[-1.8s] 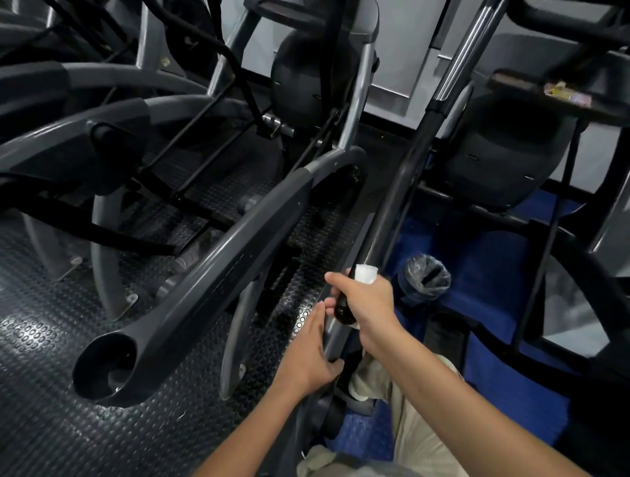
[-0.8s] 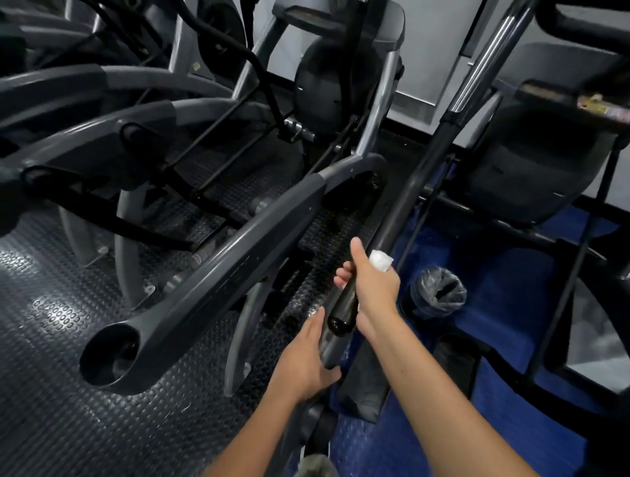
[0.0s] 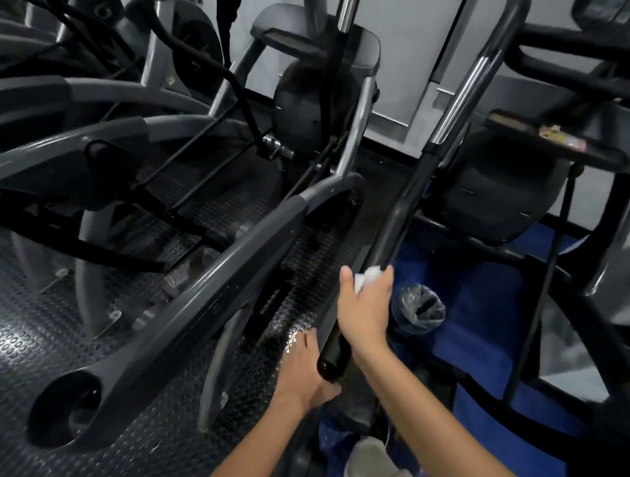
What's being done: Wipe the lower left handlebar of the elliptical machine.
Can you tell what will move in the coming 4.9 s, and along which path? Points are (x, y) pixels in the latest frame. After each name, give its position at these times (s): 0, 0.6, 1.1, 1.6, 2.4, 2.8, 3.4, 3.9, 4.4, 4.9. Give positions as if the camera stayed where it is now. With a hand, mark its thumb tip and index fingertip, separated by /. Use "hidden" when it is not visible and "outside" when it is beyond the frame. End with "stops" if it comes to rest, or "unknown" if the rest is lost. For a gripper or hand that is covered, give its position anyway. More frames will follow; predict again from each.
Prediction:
white wet wipe: (367, 277) (380, 218) (371, 248) (362, 270) (361, 278) (366, 258) (372, 232) (351, 281) (361, 257) (370, 236)
left hand: (343, 382)/(320, 331) (350, 370)/(325, 323) (347, 375)/(323, 322) (344, 364)/(321, 318) (348, 366)/(324, 322) (348, 370)/(322, 324) (347, 369)/(320, 322) (346, 366)/(318, 320) (349, 370)/(320, 323) (350, 370)/(318, 322)
right hand: (342, 268)/(383, 263) (382, 218)/(380, 209) (371, 235)/(377, 251) (363, 256)/(355, 273) (361, 268)/(357, 281) (367, 224)/(379, 230) (374, 221)/(377, 236) (349, 268)/(363, 285) (359, 240)/(368, 241) (371, 229)/(373, 237)

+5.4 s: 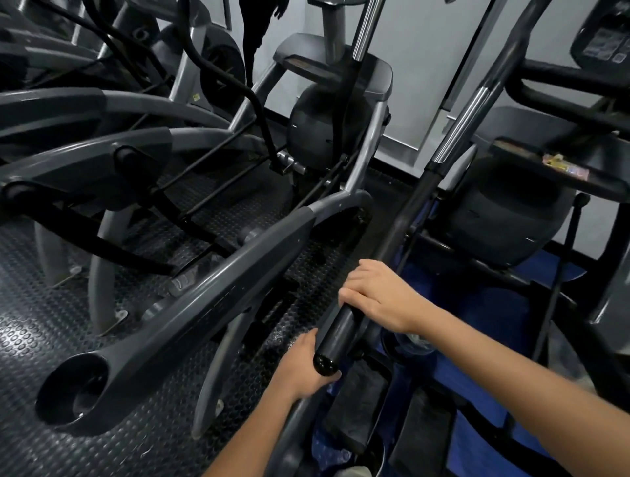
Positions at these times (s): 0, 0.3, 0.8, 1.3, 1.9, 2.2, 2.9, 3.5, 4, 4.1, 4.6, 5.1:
white wet wipe: (368, 249) (365, 251) (346, 300) (341, 309) (333, 321) (330, 328) (323, 339) (381, 256) (395, 242) (392, 240) (410, 222) (397, 230)
left hand: (345, 374)/(321, 327) (343, 373)/(318, 326) (344, 372)/(319, 327) (341, 372)/(326, 333) (343, 373)/(322, 326) (341, 374)/(330, 339) (344, 372)/(334, 336) (344, 371)/(321, 327) stops
right hand: (343, 289)/(347, 306) (367, 241)/(370, 258) (346, 286)/(347, 303) (321, 299)/(341, 307) (335, 270)/(348, 280) (331, 312)/(335, 330) (330, 327)/(317, 330) (378, 249)/(397, 256) (401, 223)/(374, 242) (401, 226)/(372, 251) (381, 219)/(378, 227) (387, 214)/(389, 231)

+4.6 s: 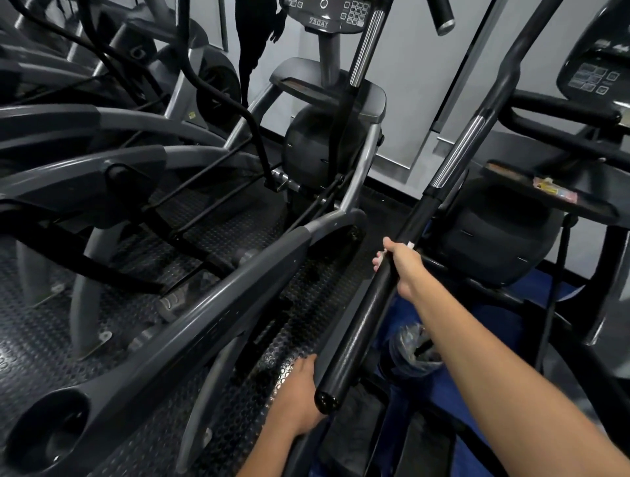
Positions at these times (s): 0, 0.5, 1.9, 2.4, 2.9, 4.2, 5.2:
white wet wipe: (409, 246) (397, 254) (404, 248) (386, 276) (392, 280) (392, 264) (391, 278)
right hand: (381, 243)/(378, 251) (387, 238)/(388, 255) (385, 235)/(377, 249) (354, 272)/(366, 291) (367, 266)/(360, 276) (364, 266)/(382, 274) (362, 266)/(364, 276)

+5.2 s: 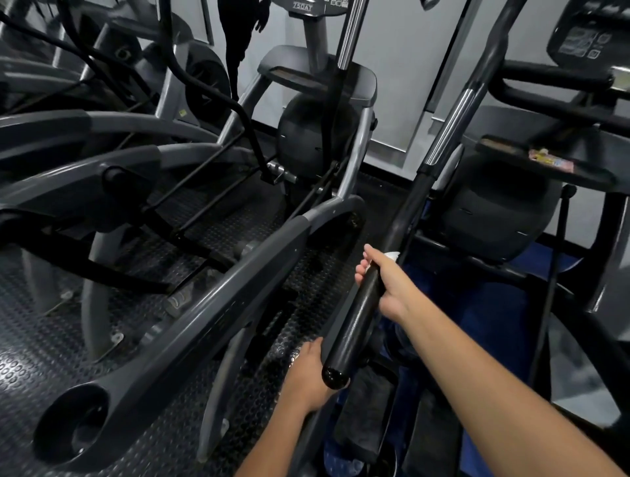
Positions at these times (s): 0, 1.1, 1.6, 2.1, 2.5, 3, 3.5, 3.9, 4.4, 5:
white wet wipe: (390, 257) (361, 314) (379, 292) (364, 288) (375, 292) (351, 314) (353, 315) (358, 303) (352, 320) (391, 233)
left hand: (352, 380)/(329, 338) (350, 374)/(339, 347) (351, 381)/(330, 346) (354, 380)/(333, 348) (350, 383)/(336, 358) (349, 376)/(342, 355) (353, 361)/(347, 343) (352, 385)/(335, 346) (345, 380)/(340, 351) (348, 387)/(322, 337)
right hand: (361, 247)/(363, 257) (333, 314)/(355, 323) (358, 273)/(345, 292) (344, 296)/(392, 280) (356, 281)/(346, 298) (329, 320)/(365, 284) (323, 349)/(316, 367) (353, 286)/(354, 301) (323, 354)/(325, 376) (365, 253)/(362, 275)

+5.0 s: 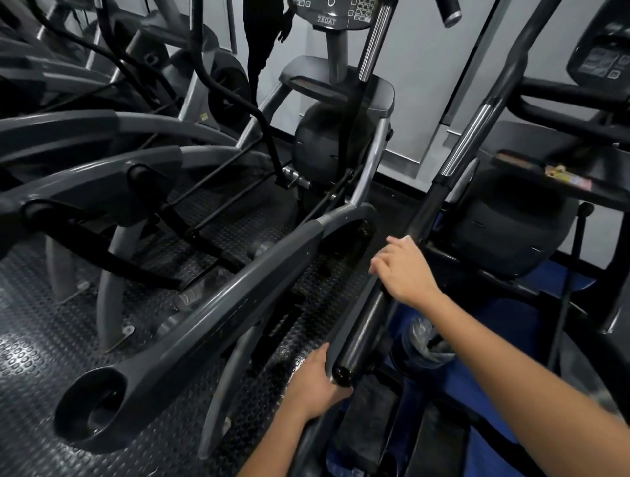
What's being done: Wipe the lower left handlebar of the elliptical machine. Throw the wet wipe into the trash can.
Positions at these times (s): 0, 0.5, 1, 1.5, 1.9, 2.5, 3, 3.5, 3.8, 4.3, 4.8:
white wet wipe: (405, 239) (361, 307) (354, 339) (346, 375) (389, 259) (376, 300) (355, 344) (383, 313) (391, 303) (444, 294) (536, 260)
left hand: (355, 388)/(331, 338) (353, 391)/(346, 354) (353, 391)/(337, 345) (356, 377)/(352, 360) (353, 388)/(332, 341) (360, 389)/(343, 348) (353, 406)/(339, 364) (314, 332)/(313, 317) (366, 289)/(370, 281) (436, 286)/(440, 284) (526, 251)/(527, 247)
right hand: (378, 258)/(374, 279) (350, 340)/(334, 344) (364, 282)/(363, 303) (334, 356)/(332, 370) (385, 242)/(373, 248) (359, 300)/(379, 294) (340, 340)/(362, 332) (397, 317)/(387, 284) (404, 308)/(402, 266) (445, 299)/(463, 259) (550, 274)/(566, 247)

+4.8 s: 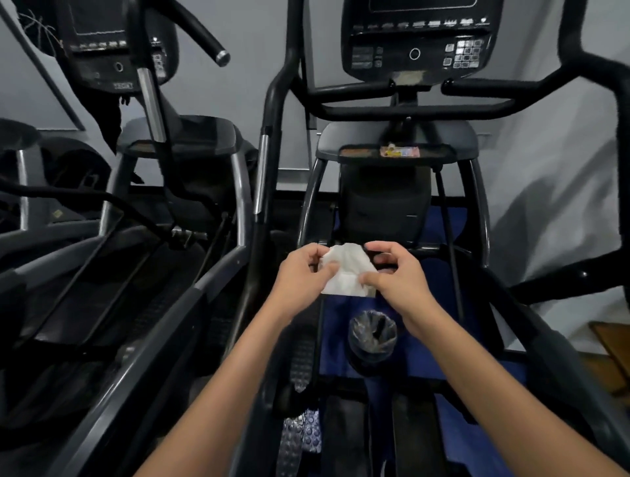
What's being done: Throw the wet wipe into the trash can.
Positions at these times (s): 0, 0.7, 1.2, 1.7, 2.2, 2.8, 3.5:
white wet wipe: (348, 269) (368, 210) (367, 225) (370, 246) (378, 278) (377, 320) (378, 334)
left hand: (337, 264)/(338, 259) (360, 202)/(365, 203) (359, 216)/(366, 216) (361, 239)/(368, 238) (373, 275)/(376, 274) (374, 316)/(373, 315) (373, 331)/(373, 328)
right hand: (362, 278)/(364, 247) (403, 206)/(397, 190) (398, 237)/(401, 208) (404, 257)/(402, 238) (403, 284)/(399, 274) (398, 320)/(395, 312) (393, 324)/(390, 315)

